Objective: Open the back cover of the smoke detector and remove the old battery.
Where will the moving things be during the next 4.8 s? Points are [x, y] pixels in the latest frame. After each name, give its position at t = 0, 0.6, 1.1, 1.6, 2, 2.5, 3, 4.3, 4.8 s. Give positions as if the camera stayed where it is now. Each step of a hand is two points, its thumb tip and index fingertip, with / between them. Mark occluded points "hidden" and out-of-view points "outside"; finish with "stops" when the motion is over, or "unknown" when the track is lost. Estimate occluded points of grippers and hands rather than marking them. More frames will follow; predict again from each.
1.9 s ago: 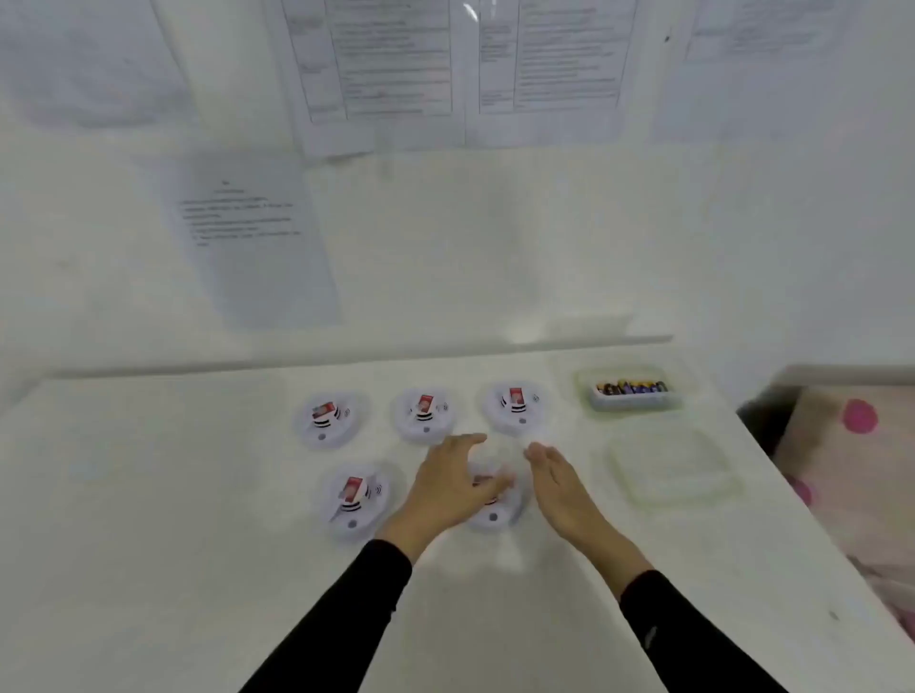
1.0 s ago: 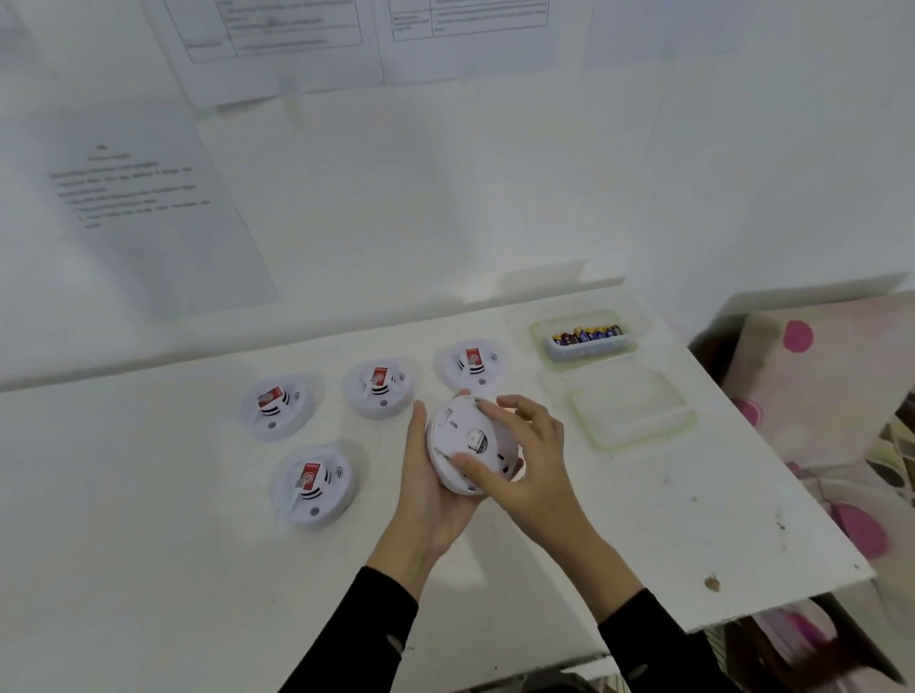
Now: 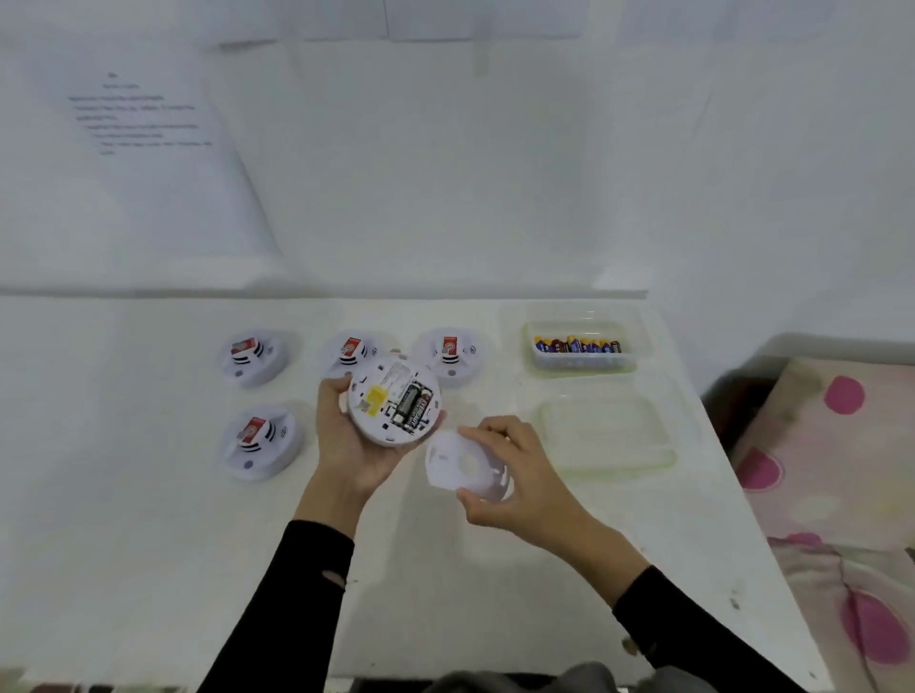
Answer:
white round smoke detector: [393, 402] [448, 379] [509, 364] [537, 347] [532, 346] [536, 345] [532, 347] [545, 347] [540, 350]
white plastic back cover: [465, 463] [485, 492] stops
black AA battery: [417, 410] [459, 399] [515, 390] [537, 379] [537, 374] [590, 392] [565, 430] stops
black AA battery: [406, 403] [453, 386] [512, 376] [535, 363] [529, 363] [520, 365] [513, 364] [527, 366] [583, 397]
left hand: [362, 376]/[406, 358] [416, 357]/[467, 354] [462, 342]/[506, 325] [476, 328]/[518, 307] [471, 328]/[508, 307] [474, 326]/[512, 322] [478, 325]/[511, 328] [482, 325]/[514, 333] [473, 332]/[506, 335]
right hand: [459, 495]/[459, 430] [520, 433]/[506, 419] [568, 388]/[548, 379] [586, 376]/[556, 357] [563, 366]/[557, 363] [602, 381]/[604, 376] [572, 402]/[578, 409] [533, 387]/[503, 369] [587, 382]/[581, 389]

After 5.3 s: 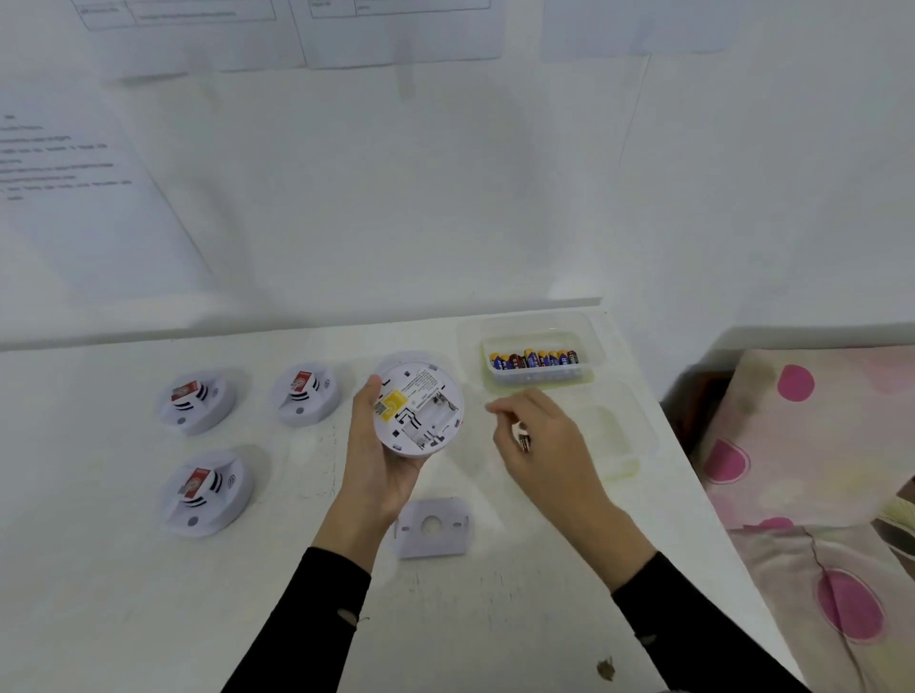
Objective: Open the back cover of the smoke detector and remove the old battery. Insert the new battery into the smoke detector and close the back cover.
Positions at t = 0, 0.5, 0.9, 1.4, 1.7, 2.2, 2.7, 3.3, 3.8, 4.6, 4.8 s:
white round smoke detector: [417, 409] [348, 499] [332, 479] [333, 482] [361, 486] stops
white round smoke detector: [405, 363] [405, 363] [405, 363] [405, 363] [405, 363] [383, 356] [405, 375] [438, 398] [443, 397] [417, 381] [411, 381]
white plastic back cover: [432, 527] [420, 526] [421, 503] [430, 487] [440, 486] stops
white plastic back cover: hidden hidden hidden hidden hidden hidden [425, 379] [451, 392] [453, 390] [470, 420] [478, 535]
left hand: [383, 379]/[419, 371] [360, 442]/[373, 446] [357, 428]/[370, 450] [362, 437]/[371, 451] [362, 411]/[362, 413] [407, 334]/[386, 334] [379, 342]/[438, 342] [416, 346]/[465, 353] [417, 347]/[470, 357] [383, 341]/[446, 345] [376, 346]/[420, 334]
right hand: [504, 416]/[490, 408] [430, 533]/[419, 509] [432, 493]/[426, 479] [434, 469]/[429, 459] [438, 428]/[425, 414] [451, 339]/[441, 324] [406, 400]/[423, 342] [433, 420]/[447, 354] [463, 433]/[457, 362] [485, 466]/[472, 393] [497, 570]/[473, 498]

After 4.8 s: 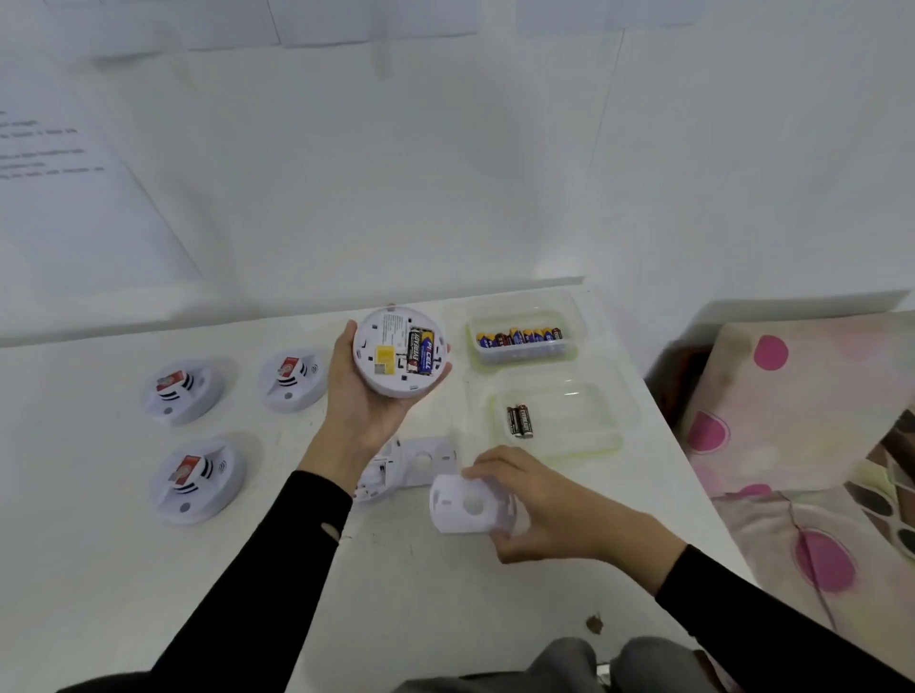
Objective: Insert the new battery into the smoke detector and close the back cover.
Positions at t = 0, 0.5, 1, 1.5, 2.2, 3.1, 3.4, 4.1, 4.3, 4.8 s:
white round smoke detector: [399, 350] [430, 364] [451, 359] [457, 352] [447, 355] [462, 362] [451, 352] [455, 352] [439, 351] [390, 351]
white plastic back cover: [470, 504] [485, 518] [485, 518] [485, 518] [485, 518] [485, 518] [485, 518] [485, 518] [485, 518] [457, 499]
blue and yellow AA battery: [426, 353] [458, 367] [478, 368] [487, 360] [547, 408] hidden hidden [536, 420] stops
black AA battery: [413, 350] [445, 366] [465, 364] [472, 356] [459, 357] [482, 363] [472, 347] [547, 421] stops
left hand: [363, 325]/[407, 313] [395, 328]/[440, 319] [421, 316]/[460, 311] [428, 312]/[466, 308] [412, 320]/[448, 313] [434, 322]/[473, 321] [424, 318]/[483, 321] [454, 335]/[465, 324] [441, 349]/[448, 330] [388, 352]/[391, 346]
right hand: [490, 536]/[464, 470] [518, 404]/[500, 394] [510, 349]/[488, 346] [491, 342]/[500, 342] [544, 379]/[542, 390] [483, 392]/[480, 335] [484, 378]/[451, 355] [546, 384]/[553, 388] [480, 443]/[476, 441] [457, 523]/[439, 481]

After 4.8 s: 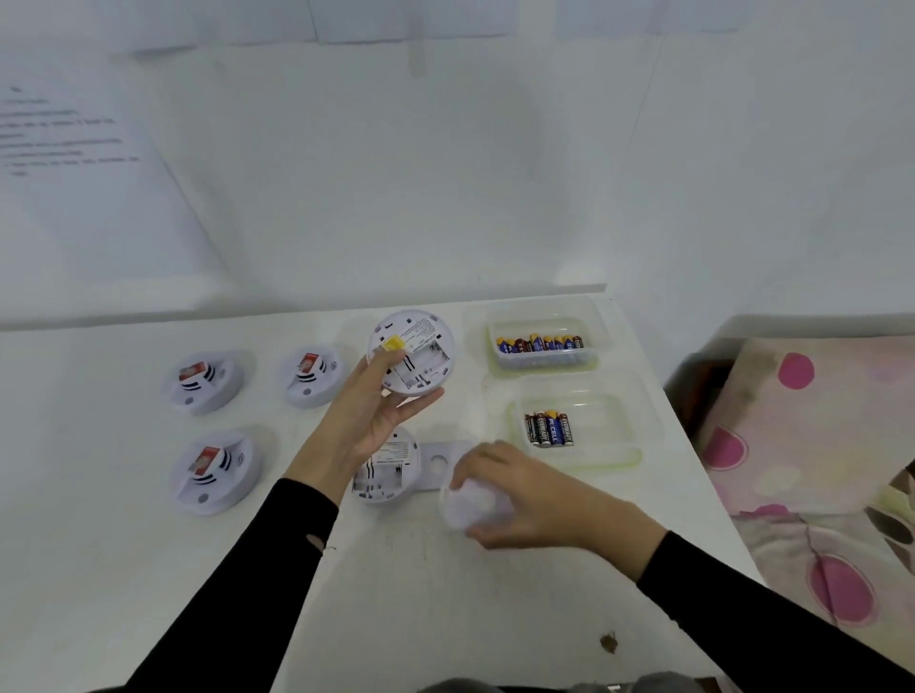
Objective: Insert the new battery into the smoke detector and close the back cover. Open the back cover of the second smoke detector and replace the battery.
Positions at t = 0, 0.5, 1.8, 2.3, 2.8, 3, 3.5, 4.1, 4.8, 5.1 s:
white round smoke detector: [412, 351] [371, 332] [387, 357] [408, 359] stops
white round smoke detector: [310, 374] [310, 374] [310, 374] [285, 336] [348, 334] [385, 339] [430, 354] [423, 372] [483, 371] [501, 367]
white plastic back cover: [473, 504] [427, 372] hidden [443, 364] hidden hidden hidden hidden hidden hidden
white plastic back cover: hidden hidden hidden [295, 330] [347, 328] [384, 335] [434, 354] [497, 537] [511, 535] [511, 535]
black AA battery: hidden hidden hidden hidden hidden hidden hidden [433, 376] [492, 382] [510, 380]
black AA battery: hidden hidden hidden hidden hidden hidden hidden [441, 386] [498, 395] [517, 391]
left hand: [409, 353]/[412, 346] [363, 332]/[360, 338] [351, 367]/[300, 330] [284, 330]/[291, 320] [277, 297]/[359, 292] [320, 297]/[400, 294] [386, 308]/[452, 318] [378, 340]/[455, 358] [449, 335]/[504, 345] [469, 332]/[516, 342]
right hand: [472, 529]/[455, 485] [429, 395]/[429, 359] [388, 346]/[377, 333] [306, 328]/[305, 301] [343, 362]/[350, 295] [382, 369]/[386, 304] [431, 394]/[426, 322] [504, 571]/[489, 509] [505, 396]/[513, 354] [495, 407]/[521, 343]

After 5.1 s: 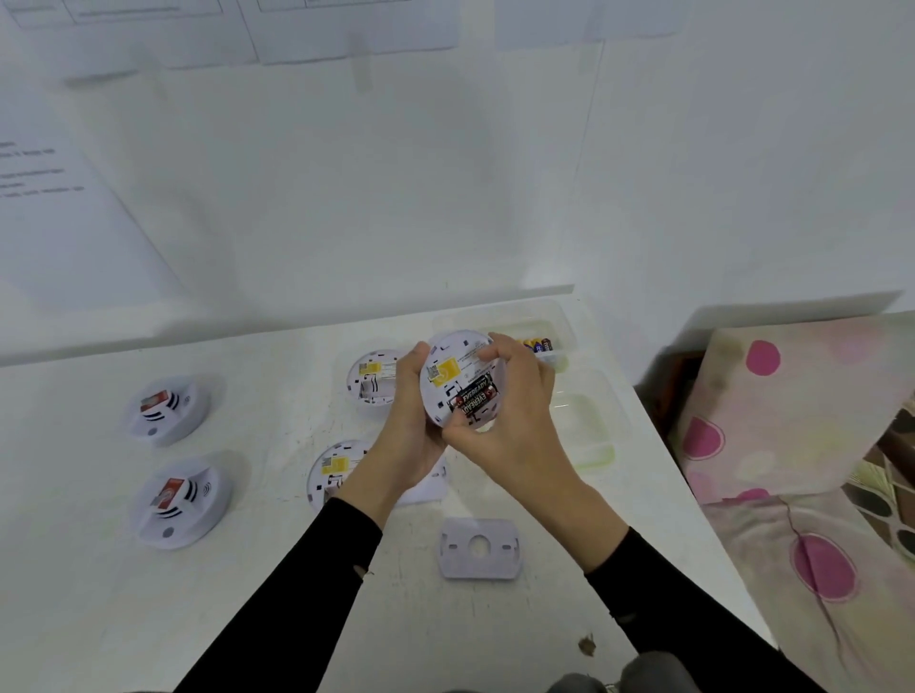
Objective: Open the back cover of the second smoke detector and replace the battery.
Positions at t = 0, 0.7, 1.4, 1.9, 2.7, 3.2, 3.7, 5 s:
white round smoke detector: [460, 379] [457, 381] [445, 380] [450, 371] [456, 375] [449, 372] [409, 389] [250, 387]
white plastic back cover: [479, 549] [479, 549] [479, 549] [479, 549] [479, 549] [479, 549] [472, 552] [301, 391]
black AA battery: [470, 391] [471, 387] [548, 437] stops
black AA battery: [479, 402] [484, 396] [463, 399] [468, 390] [473, 395] [566, 431] stops
left hand: [427, 345]/[477, 352] [414, 348]/[474, 352] [404, 349]/[464, 356] [403, 347]/[458, 344] [415, 353]/[470, 347] [403, 348]/[454, 342] [365, 369]/[427, 364] [223, 368]/[237, 382]
right hand: [457, 419]/[479, 353] [467, 409]/[444, 388] [551, 395]/[549, 413] [468, 417]/[482, 379] [477, 374]/[490, 377] [567, 407]/[559, 409] [463, 553]/[451, 524] [285, 414]/[294, 368]

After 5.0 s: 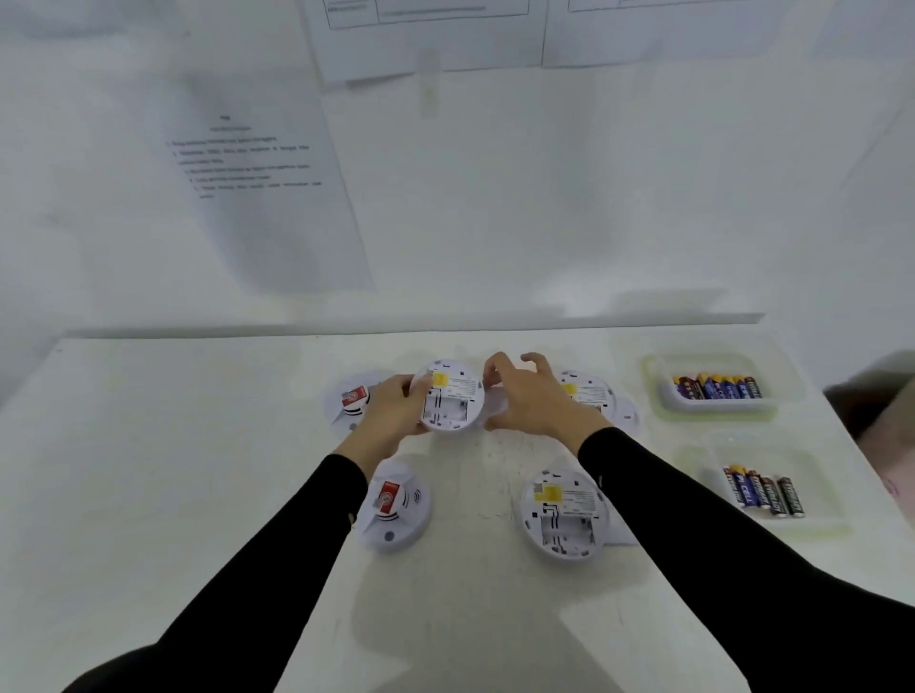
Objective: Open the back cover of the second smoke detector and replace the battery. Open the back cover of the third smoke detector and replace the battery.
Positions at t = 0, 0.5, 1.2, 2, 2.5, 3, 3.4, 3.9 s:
white round smoke detector: [353, 402] [353, 402] [378, 371] [615, 422] [641, 431] [626, 439] [665, 443] [665, 441]
white plastic back cover: hidden hidden [387, 370] [648, 432] [743, 457] [714, 612] [743, 624] [743, 624]
blue and yellow AA battery: hidden hidden hidden hidden hidden [662, 457] [702, 468] [704, 466]
blue and yellow AA battery: hidden hidden hidden hidden hidden [648, 450] [687, 460] [689, 455]
left hand: [427, 374]/[431, 386] [437, 380]/[421, 396] [382, 350]/[377, 322] [579, 377]/[620, 370] [627, 393]/[649, 381] [607, 409]/[641, 393] [650, 409]/[680, 393] [646, 406]/[670, 386]
right hand: [481, 427]/[490, 380] [466, 433]/[479, 367] [464, 404]/[469, 354] [629, 465]/[625, 382] [718, 490]/[712, 404] [713, 642]/[683, 565] [784, 489]/[774, 484] [730, 445]/[720, 446]

